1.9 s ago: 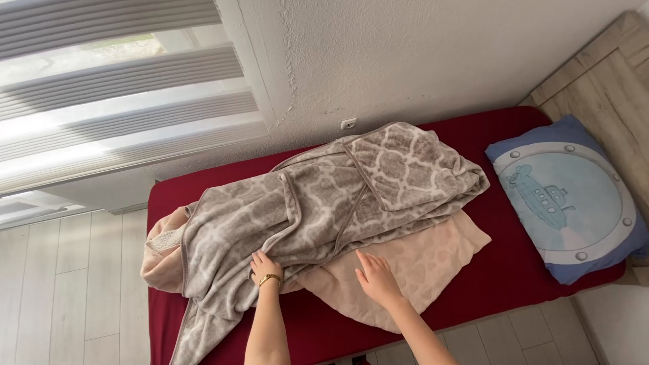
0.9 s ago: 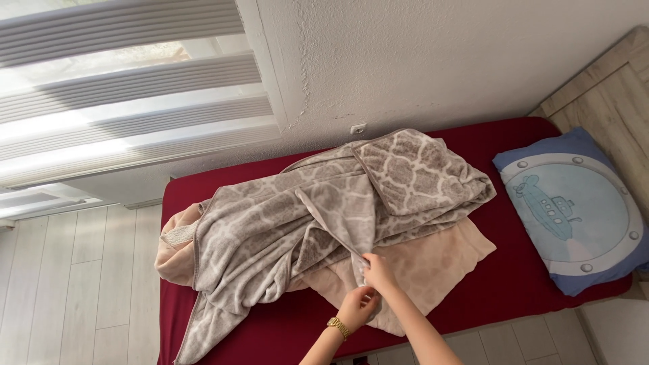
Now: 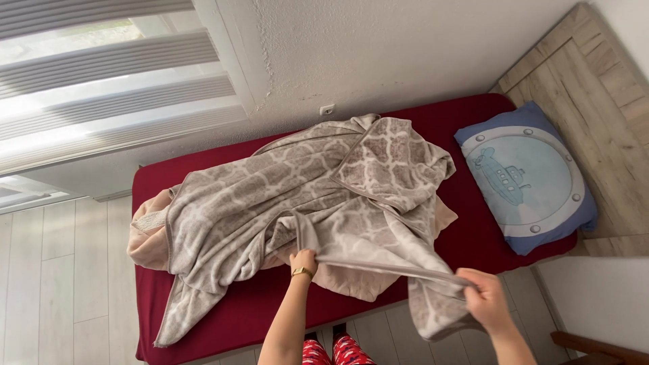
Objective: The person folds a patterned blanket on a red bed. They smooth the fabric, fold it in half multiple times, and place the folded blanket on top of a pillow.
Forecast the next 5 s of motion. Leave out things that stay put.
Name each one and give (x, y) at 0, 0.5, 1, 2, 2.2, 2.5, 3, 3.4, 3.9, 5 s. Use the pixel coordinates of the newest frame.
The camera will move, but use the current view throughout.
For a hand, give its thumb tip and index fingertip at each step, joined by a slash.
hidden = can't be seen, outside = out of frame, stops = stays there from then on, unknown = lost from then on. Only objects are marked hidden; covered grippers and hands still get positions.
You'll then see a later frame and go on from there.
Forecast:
grey patterned blanket: (316, 208) (329, 222) (322, 219) (288, 223) (288, 222) (288, 229) (278, 221) (287, 219) stops
left hand: (310, 259)/(317, 263) (273, 311)/(277, 300) (204, 312)/(213, 299) (318, 290)/(319, 283) (305, 311)/(304, 317) (328, 359)/(337, 338) (269, 281)/(273, 266) (331, 243)/(321, 245) (348, 260)/(345, 254) (323, 278)/(320, 256)
right hand: (465, 289)/(462, 299) outside (558, 246)/(540, 236) (327, 277)/(316, 285) (333, 266)/(329, 262) (321, 298)/(327, 260) (344, 261)/(336, 250) (345, 338)/(328, 338) (332, 238)/(335, 241) (353, 250)/(348, 231)

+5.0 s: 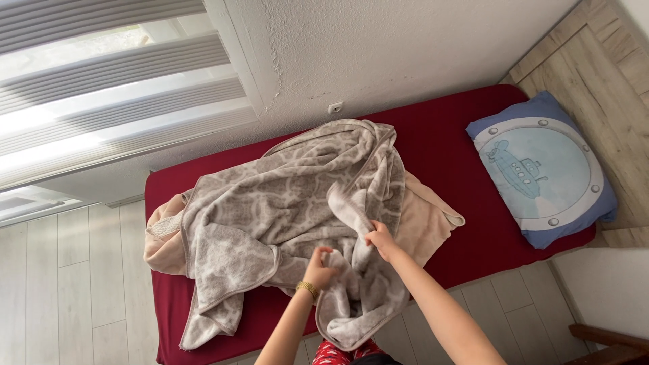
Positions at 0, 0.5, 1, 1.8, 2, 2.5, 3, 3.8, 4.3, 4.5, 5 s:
grey patterned blanket: (299, 213) (300, 212) (299, 214) (301, 216) (301, 215) (300, 215) (317, 208) (329, 205) (320, 207) (327, 206) (331, 203)
left hand: (338, 274)/(333, 252) (337, 229)/(329, 229) (363, 226)/(354, 215) (354, 220)/(358, 211) (361, 228)/(360, 211) (376, 229)/(380, 223) (409, 219)/(412, 212) (419, 212)/(415, 205) (416, 218)/(418, 212) (395, 215)/(396, 211) (362, 230)/(359, 226)
right hand: (366, 245)/(360, 226) (364, 244)/(357, 242) (369, 222)/(366, 222) (361, 230)/(374, 234) (367, 226)/(370, 233) (377, 240)/(386, 224) (414, 229)/(418, 218) (460, 211)/(467, 203) (530, 212)/(537, 202) (595, 203)/(610, 198) outside

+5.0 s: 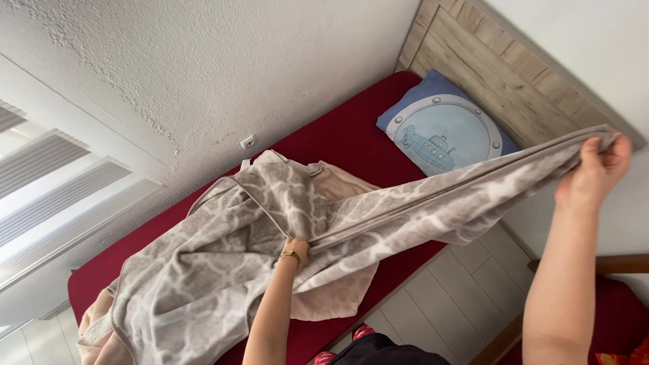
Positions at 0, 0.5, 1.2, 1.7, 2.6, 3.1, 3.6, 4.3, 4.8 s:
grey patterned blanket: (259, 248) (275, 247) (300, 179) (244, 175) (278, 225) (278, 225) (282, 216) (286, 210) (288, 210)
left hand: (309, 255)/(307, 251) (274, 289)/(271, 284) (122, 156)/(131, 151) (91, 199)/(90, 195) (226, 296)/(222, 294) (296, 269)/(296, 269) (393, 258)/(382, 240) (370, 263)/(374, 260) (358, 264)/(361, 261)

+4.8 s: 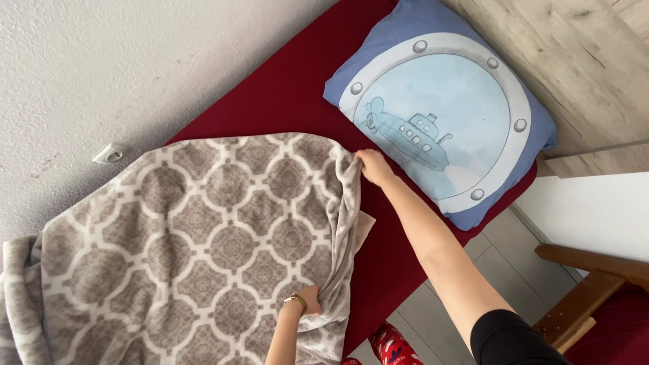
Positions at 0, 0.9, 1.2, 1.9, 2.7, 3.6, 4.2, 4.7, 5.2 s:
grey patterned blanket: (203, 253) (211, 255) (239, 254) (254, 249) (240, 249) (252, 251) (214, 259) (208, 267) (208, 276)
left hand: (317, 313)/(322, 304) (408, 343)/(407, 313) (462, 334)/(463, 312) (447, 299)/(459, 287) (405, 294)/(409, 297) (230, 343)/(236, 353) (206, 351)/(217, 351) (231, 334)/(235, 338) (246, 330)/(246, 330)
right hand: (363, 165)/(355, 164) (404, 124)/(396, 128) (434, 84)/(424, 87) (410, 108)/(426, 76) (456, 292)/(459, 292) (552, 270)/(567, 270) (452, 291)/(463, 283) outside/(232, 360) (252, 355)/(254, 346)

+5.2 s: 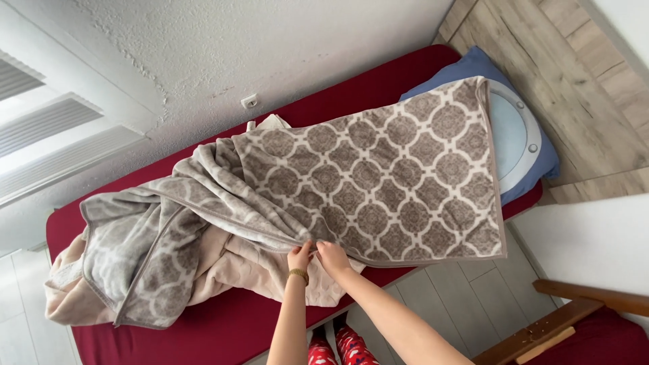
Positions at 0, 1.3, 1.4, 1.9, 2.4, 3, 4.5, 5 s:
grey patterned blanket: (299, 193) (302, 203) (300, 205) (305, 206) (295, 211) (283, 208) (282, 220) (275, 225)
left hand: (312, 240)/(308, 246) (238, 243)/(238, 247) (262, 253)/(258, 259) (240, 270)/(240, 271) (168, 281)/(171, 289) (188, 262)/(197, 278) (197, 279)/(198, 283) (204, 287)/(196, 288)
right hand: (318, 253)/(318, 249) (331, 274)/(335, 271) (290, 260)/(293, 254) (235, 264)/(237, 261) (248, 257)/(249, 252) (272, 260)/(271, 257) (213, 289)/(217, 277) (191, 274)/(194, 270)

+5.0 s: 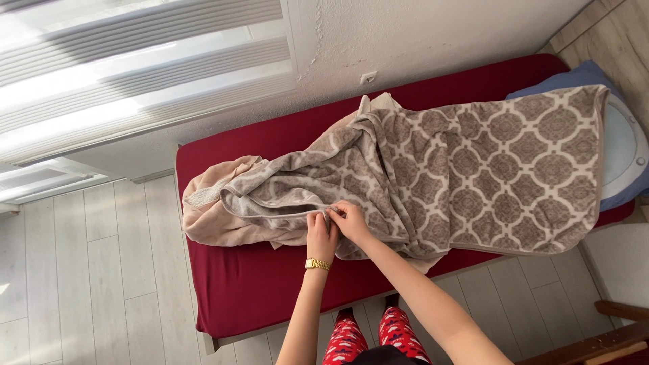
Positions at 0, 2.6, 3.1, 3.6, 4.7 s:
grey patterned blanket: (408, 180) (328, 181) (325, 180) (357, 188) (372, 181)
left hand: (333, 224)/(327, 223) (78, 97)/(88, 77) (77, 84)/(80, 74) (156, 143)/(159, 135) (355, 261)/(353, 268)

